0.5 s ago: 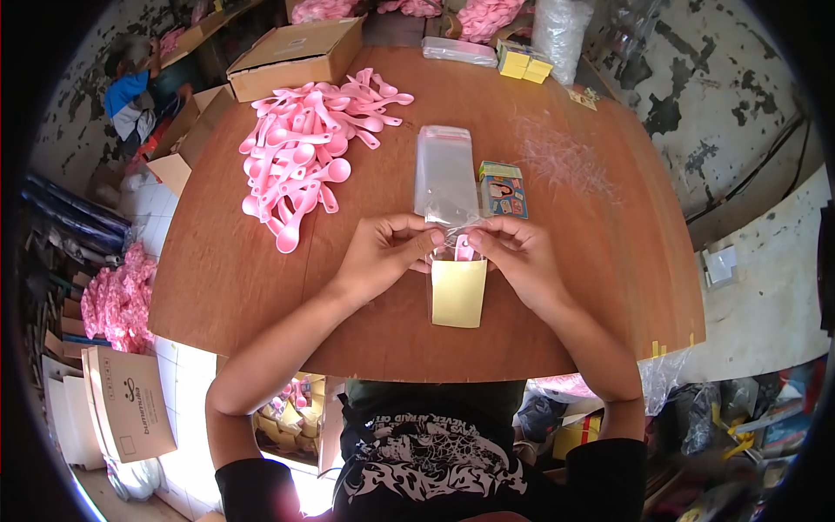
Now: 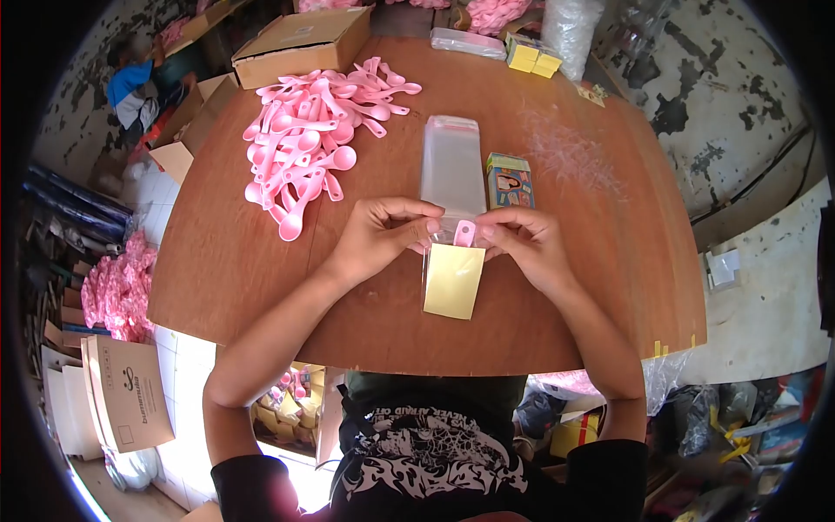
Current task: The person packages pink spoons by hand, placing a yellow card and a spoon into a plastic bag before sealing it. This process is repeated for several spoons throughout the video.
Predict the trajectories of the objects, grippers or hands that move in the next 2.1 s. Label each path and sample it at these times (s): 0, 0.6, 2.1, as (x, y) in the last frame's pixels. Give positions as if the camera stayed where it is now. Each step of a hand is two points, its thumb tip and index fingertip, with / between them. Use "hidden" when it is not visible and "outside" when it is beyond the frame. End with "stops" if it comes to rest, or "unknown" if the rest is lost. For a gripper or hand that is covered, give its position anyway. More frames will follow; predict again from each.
clear plastic bag with yellow card and pink spoon: (454, 273) (449, 273) (275, 379)
left hand: (433, 219)/(440, 211) (421, 225)/(433, 221) (285, 386)/(264, 365)
right hand: (487, 223)/(475, 217) (490, 237)/(474, 232) (467, 210)/(465, 201)

